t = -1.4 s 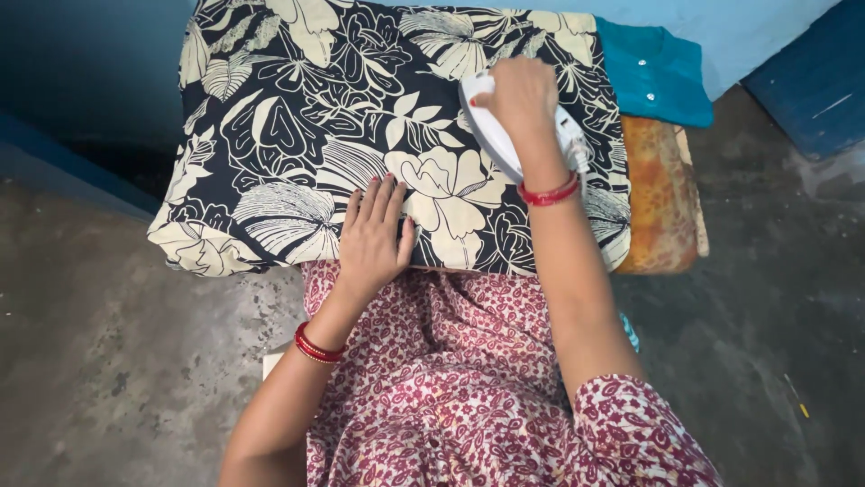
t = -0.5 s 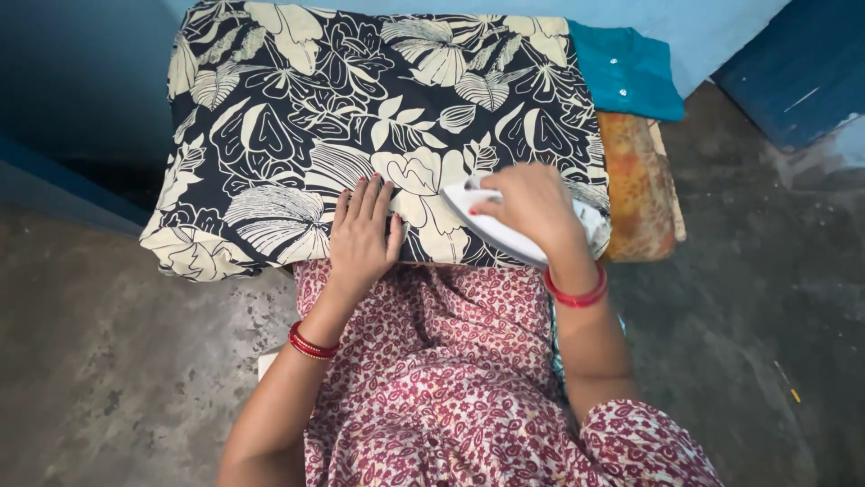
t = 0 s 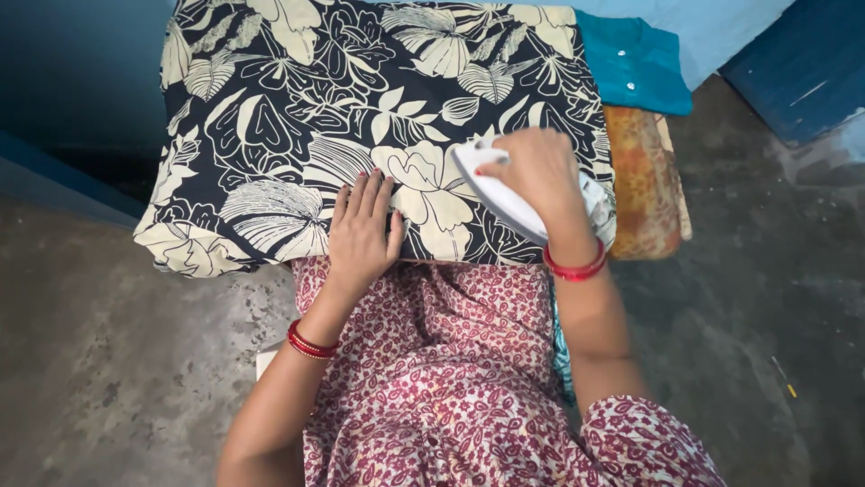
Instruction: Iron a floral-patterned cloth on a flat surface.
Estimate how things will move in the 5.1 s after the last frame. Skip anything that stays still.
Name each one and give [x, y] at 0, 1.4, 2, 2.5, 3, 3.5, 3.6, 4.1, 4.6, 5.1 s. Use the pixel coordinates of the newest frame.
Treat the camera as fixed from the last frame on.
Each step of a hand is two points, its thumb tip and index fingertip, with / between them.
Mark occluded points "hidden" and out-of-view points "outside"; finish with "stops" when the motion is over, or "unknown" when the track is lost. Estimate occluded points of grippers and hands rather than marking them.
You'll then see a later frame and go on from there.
white electric iron: [527, 189] [544, 203] [555, 172] [556, 120] [557, 158] [568, 222] [570, 224] [578, 154] [587, 135] [623, 139]
right hand: [475, 175]/[496, 162] [494, 186]/[504, 164] [504, 153]/[519, 132] [510, 98]/[534, 85] [511, 135]/[526, 113] [517, 206]/[528, 186] [522, 206]/[533, 185] [533, 131]/[553, 107] [550, 108]/[565, 78] [627, 126]/[647, 94]

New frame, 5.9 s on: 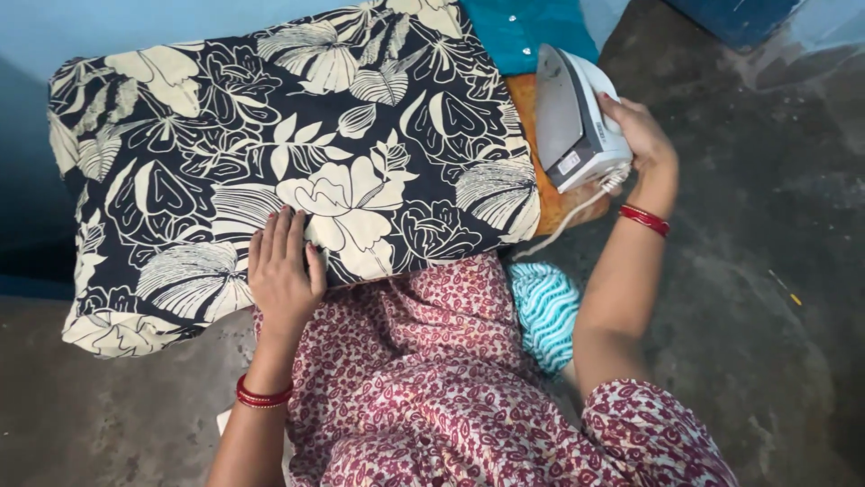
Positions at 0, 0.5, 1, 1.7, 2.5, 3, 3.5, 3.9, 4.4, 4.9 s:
white electric iron: [580, 119] [566, 121] [565, 105] stops
black and cream floral cloth: [291, 173] [291, 173] [291, 173] [305, 172] [303, 165] [295, 164] [299, 175] [297, 153] [297, 147] [302, 145]
left hand: [310, 245]/[297, 211] [309, 246]/[297, 211] [323, 245]/[302, 210] [356, 288]/[365, 233] [204, 291]/[219, 243] [61, 359]/[48, 320] [33, 389]/[8, 352] outside [34, 248]/[10, 230] [46, 240]/[23, 209]
right hand: [602, 98]/[588, 103] [594, 94]/[592, 99] [631, 61]/[632, 53] [397, 266]/[387, 227] [431, 227]/[429, 222] [524, 177]/[498, 169] [588, 203]/[538, 196] [552, 134]/[506, 117] [494, 121]/[497, 105] [507, 123]/[502, 104]

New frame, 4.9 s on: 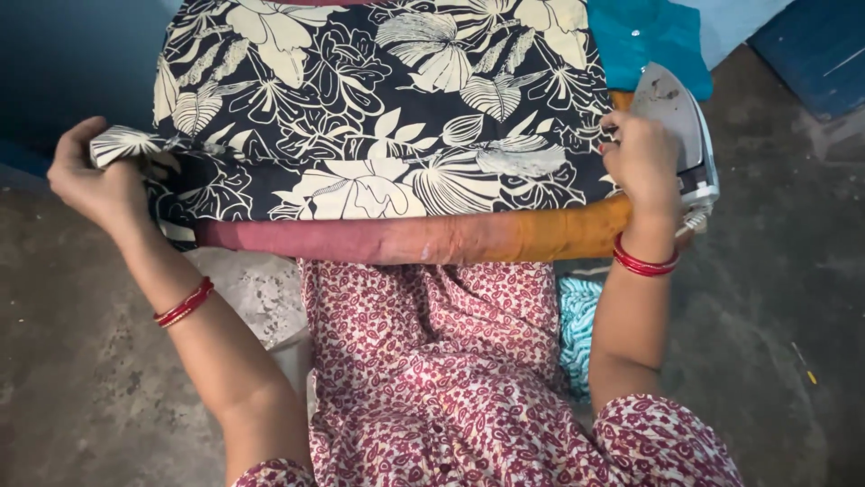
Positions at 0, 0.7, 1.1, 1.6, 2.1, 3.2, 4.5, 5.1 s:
black and cream floral cloth: [381, 115] [382, 116] [385, 117] [401, 118] [398, 120] [409, 119] [388, 119] [390, 117]
left hand: [112, 156]/[97, 119] [114, 172]/[99, 129] [157, 160]/[106, 132] [182, 194]/[147, 174] [79, 157]/[73, 141] [175, 168]/[153, 154] [239, 215]/[239, 205] [172, 225]/[173, 220]
right hand: [603, 143]/[603, 123] [607, 146]/[604, 110] [442, 186]/[443, 127] [445, 180]/[447, 125] [442, 178]/[445, 125] [441, 175]/[444, 125] [471, 189]/[472, 166] [476, 189]/[472, 143]

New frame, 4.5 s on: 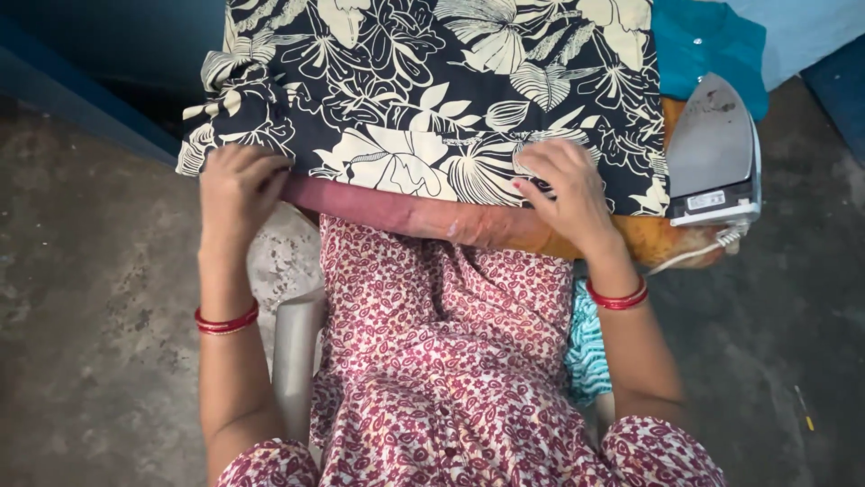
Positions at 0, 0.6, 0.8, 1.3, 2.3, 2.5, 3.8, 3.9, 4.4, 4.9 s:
white electric iron: [712, 153] [712, 153] [712, 153] [712, 153] [712, 153] [712, 153] [608, 189] [606, 181] [592, 158] [549, 196]
left hand: [284, 173]/[286, 163] [216, 172]/[218, 168] [218, 180]/[223, 176] [427, 190]/[420, 133] [422, 184]/[411, 128] [421, 185]/[411, 128] [421, 183]/[409, 129] stops
right hand: [515, 184]/[520, 160] [519, 184]/[522, 139] [518, 186]/[519, 140] [498, 198]/[504, 144] [772, 163]/[778, 158] [752, 179]/[746, 177] [616, 172]/[642, 121] [617, 164]/[640, 111] [599, 140]/[618, 83] [552, 183]/[565, 124]

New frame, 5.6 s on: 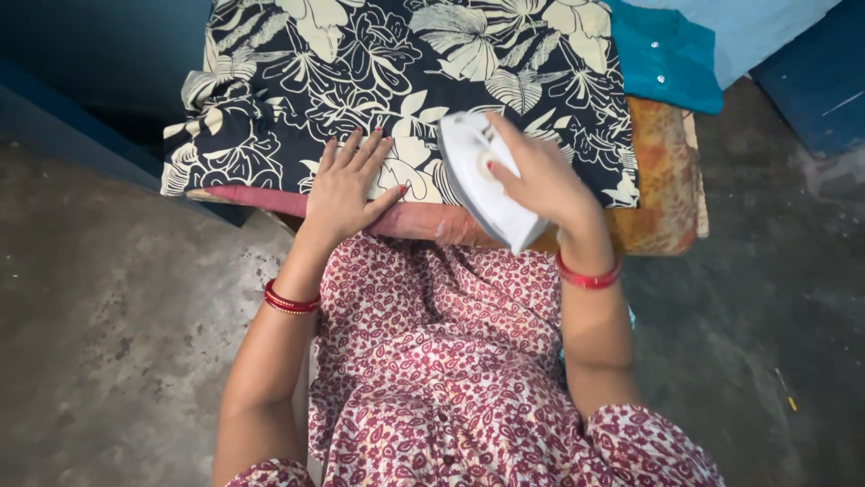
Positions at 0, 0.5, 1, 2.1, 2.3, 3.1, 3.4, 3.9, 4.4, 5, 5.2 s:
white electric iron: [495, 179] [461, 173] [438, 144] [354, 139] [356, 139] [401, 161] [360, 136] [414, 156] [493, 184] [453, 129] [466, 152]
left hand: [401, 189]/[387, 136] [402, 186]/[384, 134] [387, 172]/[366, 122] [255, 141]/[247, 103] [253, 140]/[245, 102] [252, 134]/[240, 96] [253, 134]/[240, 102] [251, 133]/[240, 103] [313, 135]/[302, 102] [378, 146]/[357, 104] [381, 147]/[358, 105]
right hand: [493, 164]/[494, 107] [457, 159]/[455, 103] [430, 123]/[429, 64] [337, 121]/[309, 73] [341, 124]/[313, 73] [372, 147]/[359, 115] [314, 121]/[342, 93] [371, 145]/[404, 125] [455, 163]/[489, 151] [417, 106]/[447, 92] [437, 138]/[466, 126]

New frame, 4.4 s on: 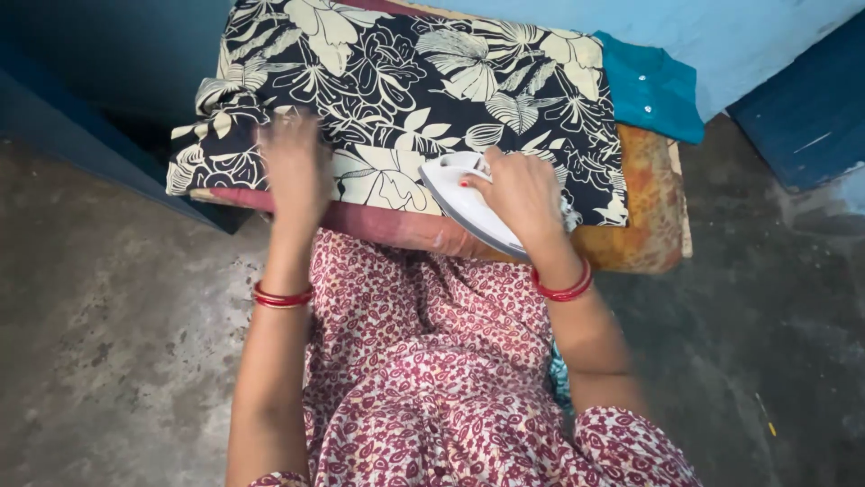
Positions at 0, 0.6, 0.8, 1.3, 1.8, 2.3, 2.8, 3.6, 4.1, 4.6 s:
white electric iron: [495, 203] [457, 149] [470, 172] [533, 212] [520, 144] [541, 190] [584, 198] [593, 198] [623, 206] [622, 166]
left hand: [323, 150]/[313, 119] [385, 163]/[366, 122] [388, 164]/[368, 123] [393, 167]/[373, 126] [394, 171]/[374, 129] stops
right hand: [460, 181]/[492, 172] [425, 127]/[453, 115] [443, 157]/[471, 147] [508, 192]/[540, 185] [495, 118]/[526, 113] [516, 166]/[546, 161] [563, 172]/[597, 173] [573, 171]/[605, 169] [606, 176]/[638, 175] [610, 138]/[640, 137]

